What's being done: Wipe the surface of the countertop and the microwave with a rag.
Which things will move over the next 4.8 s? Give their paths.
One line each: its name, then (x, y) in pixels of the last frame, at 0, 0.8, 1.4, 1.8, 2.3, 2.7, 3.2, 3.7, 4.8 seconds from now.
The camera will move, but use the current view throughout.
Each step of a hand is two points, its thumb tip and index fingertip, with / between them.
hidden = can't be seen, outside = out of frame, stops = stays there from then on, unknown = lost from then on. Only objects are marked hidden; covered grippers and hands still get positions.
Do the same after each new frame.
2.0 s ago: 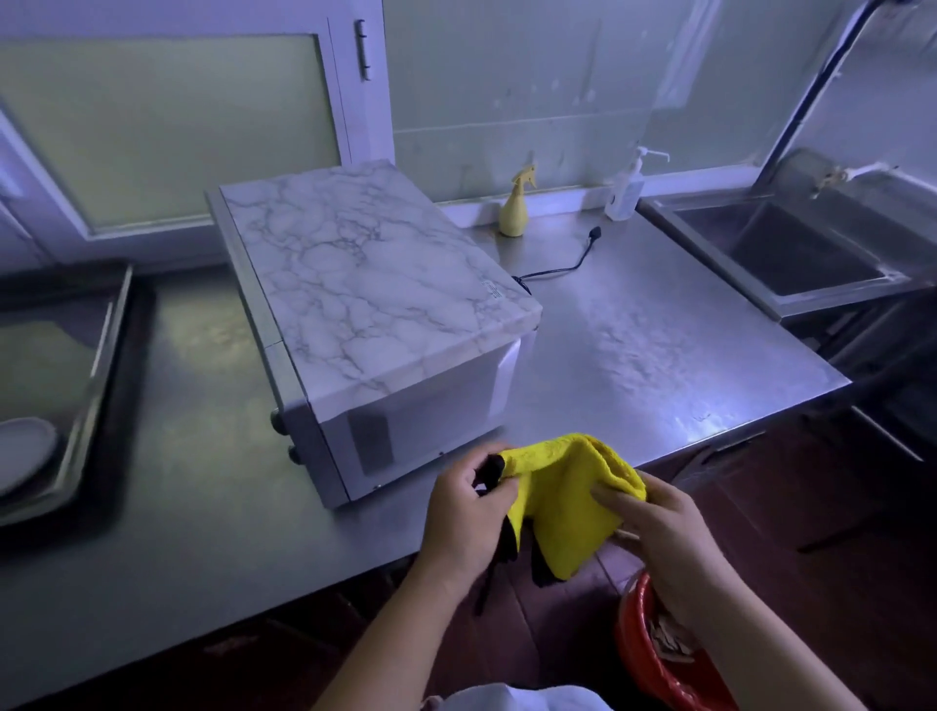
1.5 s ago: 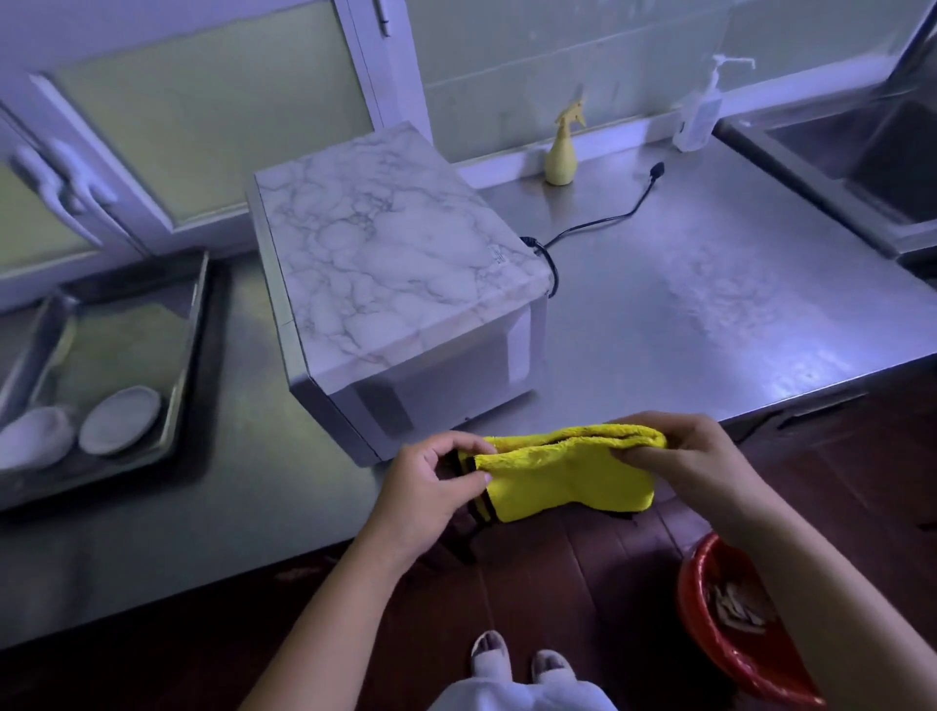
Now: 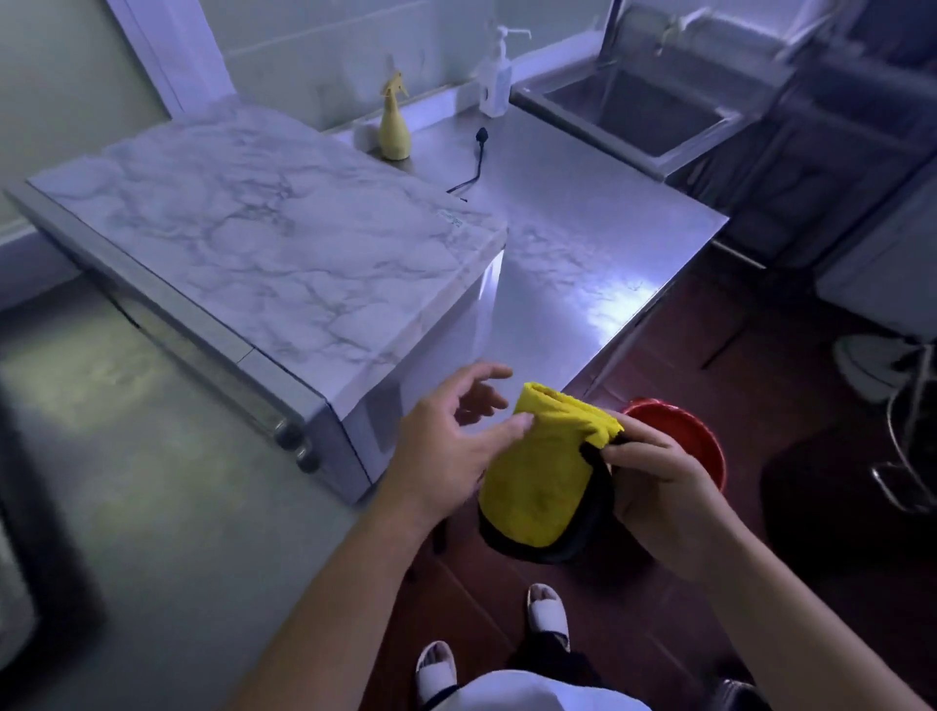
yellow and black rag: (545, 475) (606, 516) (532, 406) (560, 255) (468, 290) (354, 421) (517, 469) (482, 261) (416, 461)
left hand: (528, 421)/(514, 378) (631, 464)/(633, 434) (512, 337)/(515, 320) (404, 279)/(394, 242) (396, 281)/(389, 236) stops
right hand: (597, 459)/(562, 417) (651, 451)/(579, 432) (572, 353)/(507, 360) (543, 257)/(576, 226) (440, 290)/(494, 262) (294, 454)/(361, 377) (518, 427)/(485, 441) (459, 263)/(498, 218) (402, 472)/(408, 416)

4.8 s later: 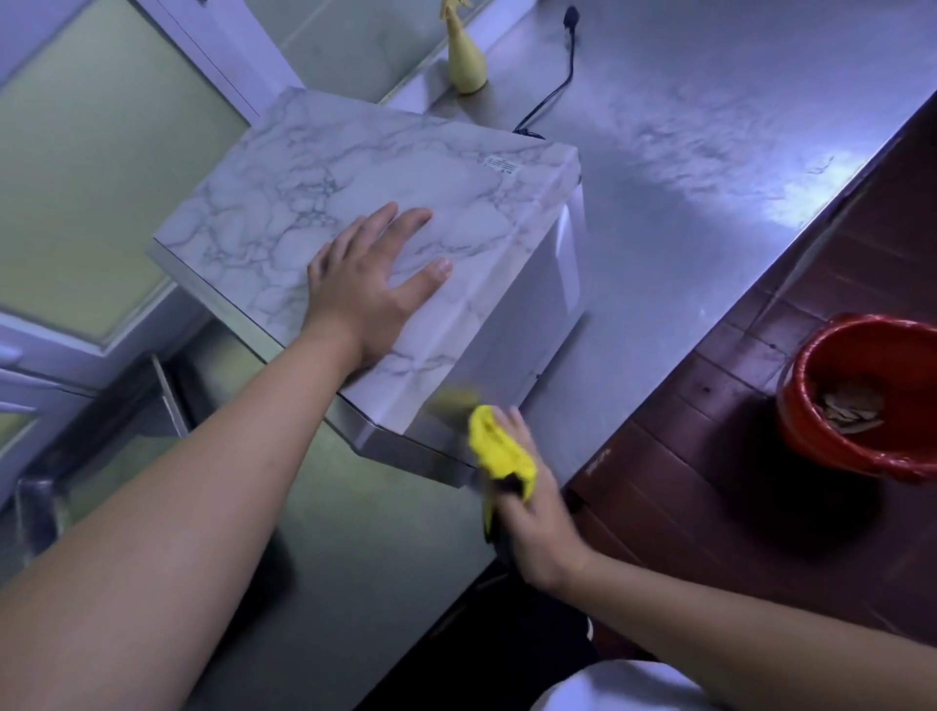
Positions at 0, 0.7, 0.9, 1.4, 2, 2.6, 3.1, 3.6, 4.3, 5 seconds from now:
yellow and black rag: (501, 460) (563, 241) (576, 284) (423, 440) (563, 223) (574, 314) (441, 435) (604, 372) (580, 305) (440, 511)
right hand: (486, 475)/(488, 410) (538, 242)/(578, 199) (549, 279)/(583, 260) (381, 453)/(452, 379) (533, 252)/(561, 178) (550, 304)/(581, 295) (398, 437)/(470, 399) (582, 375)/(569, 341) (559, 300)/(583, 284) (448, 466)/(474, 436)

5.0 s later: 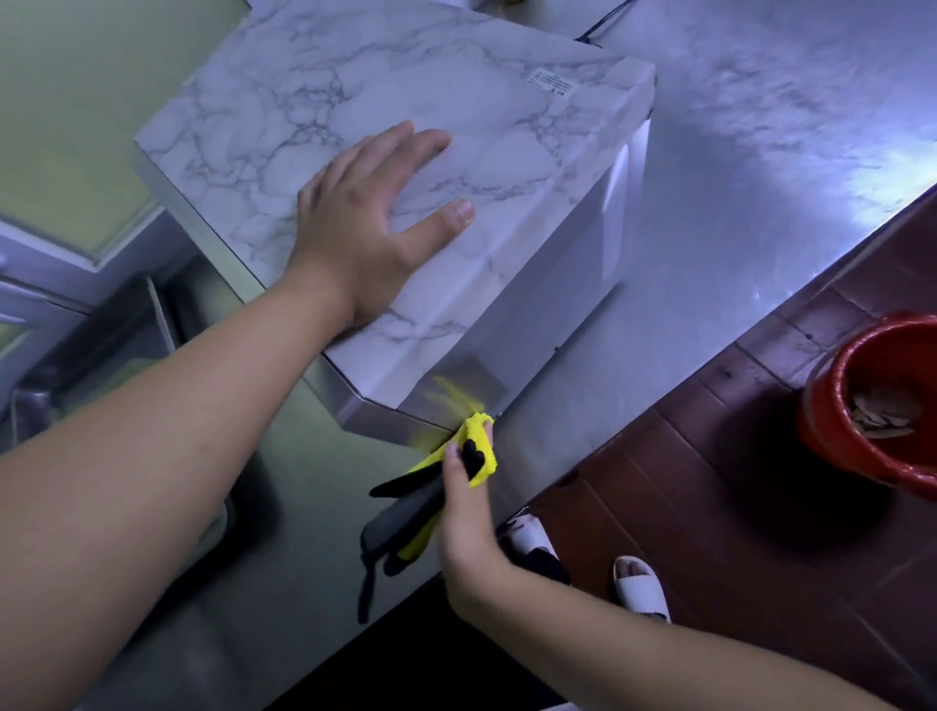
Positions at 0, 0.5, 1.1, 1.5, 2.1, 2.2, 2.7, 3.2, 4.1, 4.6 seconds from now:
yellow and black rag: (432, 487) (418, 386) (463, 474) (650, 398) (531, 395) (481, 451) (527, 500) (708, 424) (773, 199) (745, 217)
left hand: (461, 200)/(446, 136) (463, 200)/(447, 134) (464, 200)/(449, 137) (463, 204)/(447, 136) (461, 207)/(447, 138) (462, 205)/(448, 136) (464, 203)/(444, 138) (465, 203)/(442, 133) (416, 168)/(351, 153) (395, 243)/(329, 235)
right hand: (446, 440)/(478, 409) (369, 430)/(430, 321) (448, 509)/(452, 439) (674, 351)/(637, 362) (537, 348)/(509, 364) (485, 394)/(463, 420) (553, 460)/(511, 470) (707, 398)/(692, 395) (739, 277)/(730, 224) (597, 3)/outside

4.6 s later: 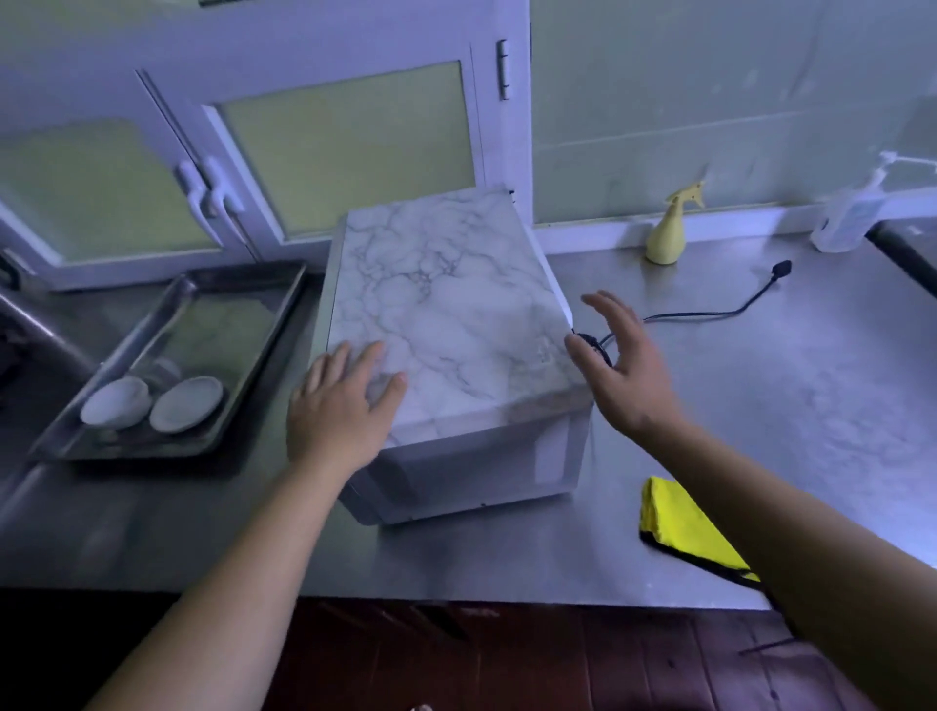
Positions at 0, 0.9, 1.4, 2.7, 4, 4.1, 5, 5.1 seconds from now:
microwave with marble-patterned top: (451, 344) (420, 335) (383, 322) (394, 312) (400, 324) (432, 334) (400, 291) (403, 284)
left hand: (397, 372)/(377, 341) (281, 356)/(303, 349) (232, 296)/(251, 289) (289, 325)/(276, 304) (220, 359)/(224, 333) unknown
right hand: (571, 335)/(581, 301) (454, 331)/(477, 302) (365, 336)/(385, 302) (505, 197)/(525, 205) (504, 272)/(572, 291) (508, 270)/(574, 290) (507, 280)/(557, 316) (517, 254)/(567, 280)

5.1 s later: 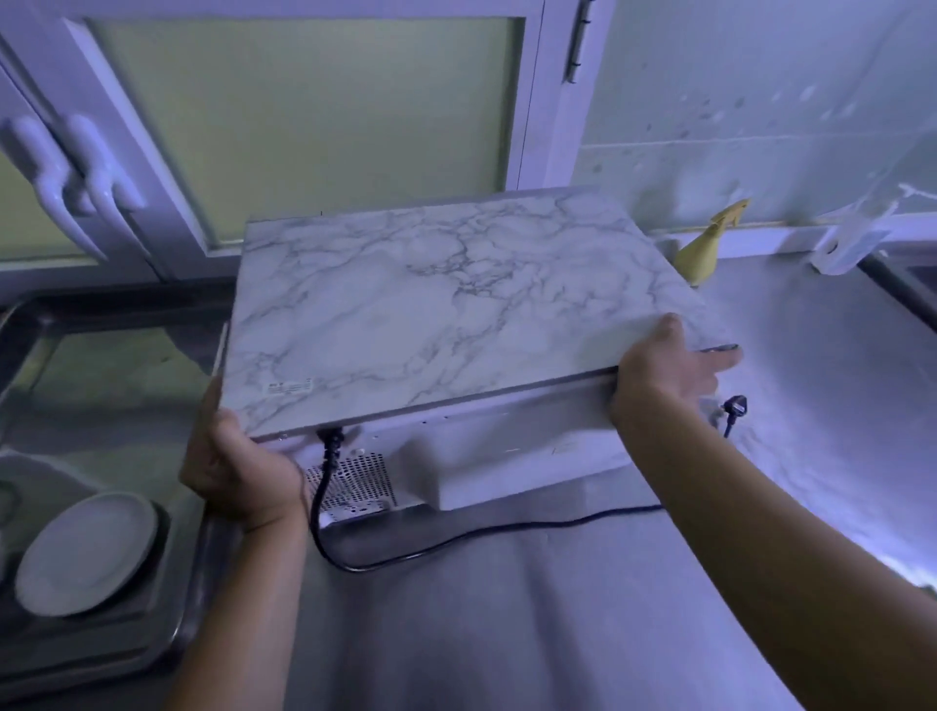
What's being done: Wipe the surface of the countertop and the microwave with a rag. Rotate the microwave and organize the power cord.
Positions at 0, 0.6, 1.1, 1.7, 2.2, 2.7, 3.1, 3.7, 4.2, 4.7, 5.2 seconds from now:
microwave with marble-patterned top: (468, 344) (445, 306) (441, 296) (429, 285) stops
black power cord: (490, 529) (490, 529) (490, 529) (465, 508) (521, 635) outside outside outside (325, 505) stops
left hand: (219, 417)/(245, 411) (216, 341)/(241, 336) (220, 325)/(232, 324) (665, 519)/(650, 500) (679, 599)/(676, 586) outside/(433, 692) outside outside outside (488, 661)/(498, 651) (845, 634)/(783, 563)
right hand: (683, 323)/(734, 353) (648, 296)/(695, 330) (628, 298)/(671, 297) (828, 631)/(814, 616) (729, 548)/(708, 537) (504, 699)/(485, 707) outside outside outside (635, 638)/(615, 628) outside

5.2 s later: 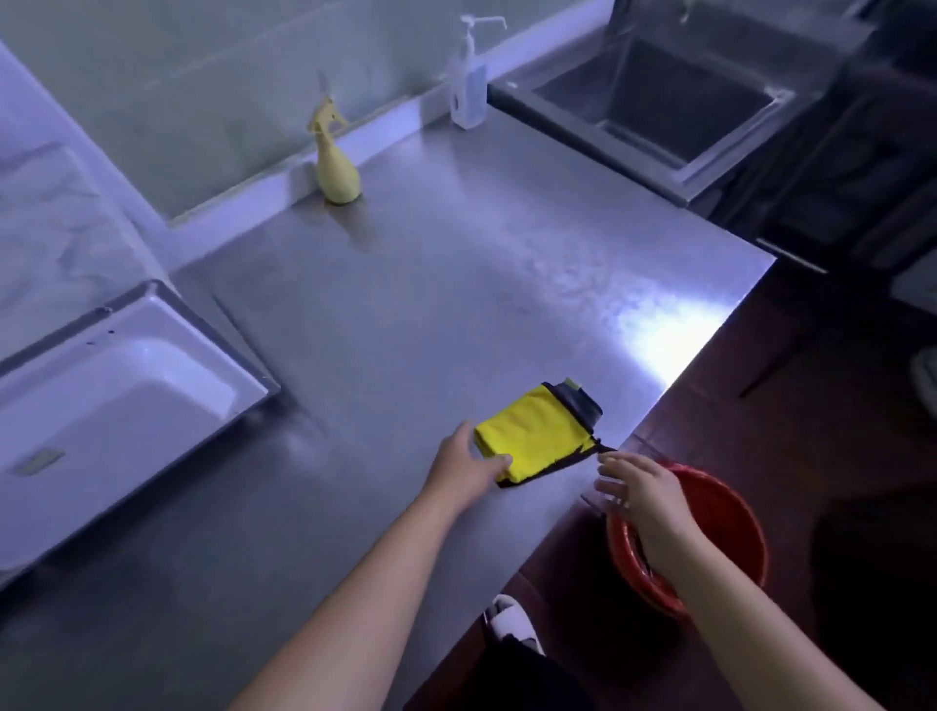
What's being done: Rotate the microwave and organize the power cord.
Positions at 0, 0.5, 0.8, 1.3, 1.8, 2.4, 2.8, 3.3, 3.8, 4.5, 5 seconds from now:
yellow and black rag: (537, 432) (490, 474) (341, 508) (331, 548) (268, 448) (188, 340) (232, 377) (288, 409) (163, 370) (196, 334) (135, 367)
left hand: (508, 461)/(470, 426) (483, 468)/(471, 456) (292, 493)/(303, 481) outside outside outside outside outside outside outside outside
right hand: (605, 471)/(595, 463) (493, 543)/(502, 423) (340, 532)/(304, 459) (279, 540)/(242, 520) (181, 437)/(196, 394) (91, 339)/(160, 295) (169, 386)/(203, 348) (261, 377)/(274, 364) (63, 398)/(109, 338) (100, 347)/(150, 297) (94, 371)/(138, 310)

